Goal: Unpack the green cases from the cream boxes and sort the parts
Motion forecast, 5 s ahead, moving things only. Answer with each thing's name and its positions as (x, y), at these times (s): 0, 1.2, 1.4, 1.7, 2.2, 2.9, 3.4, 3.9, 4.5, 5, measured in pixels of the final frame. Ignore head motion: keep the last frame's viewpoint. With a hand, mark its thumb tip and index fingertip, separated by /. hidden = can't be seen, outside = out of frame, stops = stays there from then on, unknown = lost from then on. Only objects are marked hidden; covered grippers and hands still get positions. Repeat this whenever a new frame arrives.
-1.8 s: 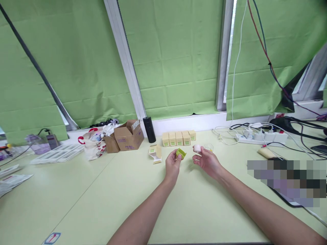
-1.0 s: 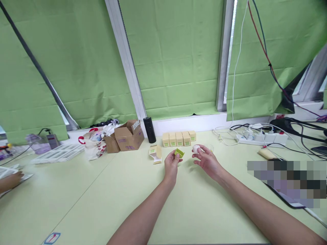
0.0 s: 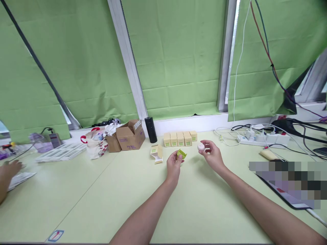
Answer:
green case shell: (182, 154) (183, 155) (183, 155) (185, 156) (188, 155) (191, 157) stops
small white insert: (201, 146) (197, 151) (197, 152) hidden hidden hidden hidden hidden hidden hidden
left hand: (183, 154)/(181, 151) (185, 157)/(180, 152) (186, 160)/(179, 153) (189, 162)/(181, 154) (190, 158)/(188, 158) (188, 156)/(187, 154) (186, 159)/(187, 154) (187, 160)/(188, 156) (186, 159)/(188, 158) (187, 159)/(187, 162)
right hand: (199, 150)/(200, 143) (202, 153)/(195, 144) (198, 156)/(192, 146) (193, 163)/(189, 152) (191, 163)/(190, 151) (191, 162)/(191, 152) stops

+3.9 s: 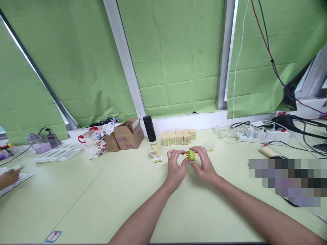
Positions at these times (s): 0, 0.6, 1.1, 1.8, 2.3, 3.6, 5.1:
right hand: (190, 160)/(190, 150) (190, 162)/(189, 151) (190, 162)/(189, 152) (190, 163)/(188, 153) (191, 158)/(187, 149) (194, 158)/(187, 156) (194, 157)/(190, 160)

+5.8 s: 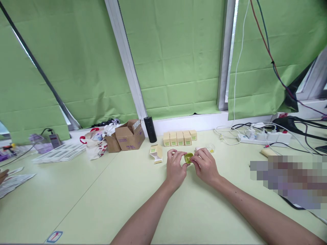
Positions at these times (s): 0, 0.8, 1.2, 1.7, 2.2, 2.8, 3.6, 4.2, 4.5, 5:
green case shell: (189, 158) (177, 151) (173, 151) (173, 151) (173, 150) (167, 141) (172, 152) stops
tiny yellow ring piece: hidden (191, 158) (189, 149) (185, 154) stops
left hand: (186, 163)/(188, 155) (178, 157)/(174, 149) (175, 156)/(170, 148) (176, 155)/(171, 151) (172, 149)/(173, 153) (168, 143)/(168, 146) (172, 155)/(172, 158) (175, 160)/(178, 160) (177, 168)/(178, 170) (176, 168)/(177, 170)
right hand: (194, 159)/(191, 162) (195, 157)/(191, 159) (192, 149)/(189, 152) (188, 153)/(185, 155) (186, 167)/(185, 170) (186, 167)/(185, 171) (187, 167)/(185, 171) (187, 167)/(185, 171) (187, 165)/(183, 167) (197, 137)/(193, 134)

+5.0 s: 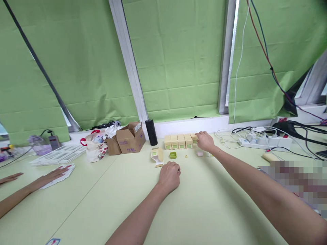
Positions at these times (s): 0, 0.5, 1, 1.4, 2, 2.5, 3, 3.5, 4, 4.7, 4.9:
cream box with green label: (194, 139) (194, 139) (196, 141) (195, 136) (189, 168) (190, 167) (189, 166) (187, 165) stops
left hand: (178, 172)/(179, 173) (178, 173)/(179, 173) (178, 173)/(180, 173) (178, 172)/(180, 173) (178, 171)/(181, 164) (180, 172)/(183, 166) (179, 170)/(182, 169) (186, 174)/(181, 159) (187, 171)/(181, 161) (183, 167)/(186, 162) (183, 168)/(187, 164)
right hand: (199, 141)/(195, 137) (195, 142)/(193, 131) (200, 142)/(197, 136) (197, 138)/(197, 130) (193, 174)/(190, 158) (198, 168)/(194, 158) (198, 164)/(194, 157) (198, 165)/(193, 158) (199, 163)/(194, 158) (195, 168)/(194, 158) (195, 169)/(194, 158)

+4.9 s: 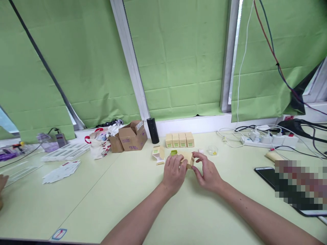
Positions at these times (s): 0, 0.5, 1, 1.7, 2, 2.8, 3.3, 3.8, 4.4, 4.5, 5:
left hand: (183, 165)/(187, 162) (184, 166)/(189, 163) (186, 168)/(189, 164) (187, 172)/(188, 166) (187, 171)/(184, 159) (187, 170)/(186, 154) (187, 170)/(185, 154) (185, 170)/(184, 155) (186, 172)/(189, 157) (186, 172)/(190, 157) (184, 169)/(188, 155)
right hand: (195, 166)/(193, 156) (194, 169)/(191, 156) (195, 170)/(192, 157) (197, 167)/(194, 154) (199, 158)/(200, 150) (206, 162)/(195, 153) (198, 162)/(197, 165) (195, 168)/(191, 164) (194, 165)/(191, 163) (194, 165)/(191, 165) (194, 160)/(195, 164)

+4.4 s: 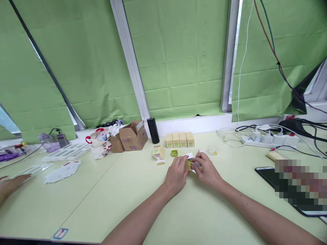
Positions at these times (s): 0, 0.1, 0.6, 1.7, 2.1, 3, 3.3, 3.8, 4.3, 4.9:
cream box with green label: (188, 164) (189, 164) (187, 163) (177, 153) (177, 154) (187, 158) (190, 155) stops
green case with clear cover: (191, 164) (191, 164) (191, 162) (195, 166) (195, 170) stops
left hand: (186, 171)/(189, 157) (186, 172)/(191, 157) (184, 169)/(188, 155) (178, 155)/(170, 147) (174, 153)/(175, 149) (179, 155)/(182, 152) (180, 157)/(181, 151) (187, 163)/(185, 153) stops
right hand: (194, 165)/(191, 163) (194, 165)/(191, 165) (194, 160)/(195, 164) (196, 159)/(196, 163) (196, 163)/(195, 166) (191, 162)/(189, 161) (194, 159)/(192, 158) (195, 156)/(192, 155) stops

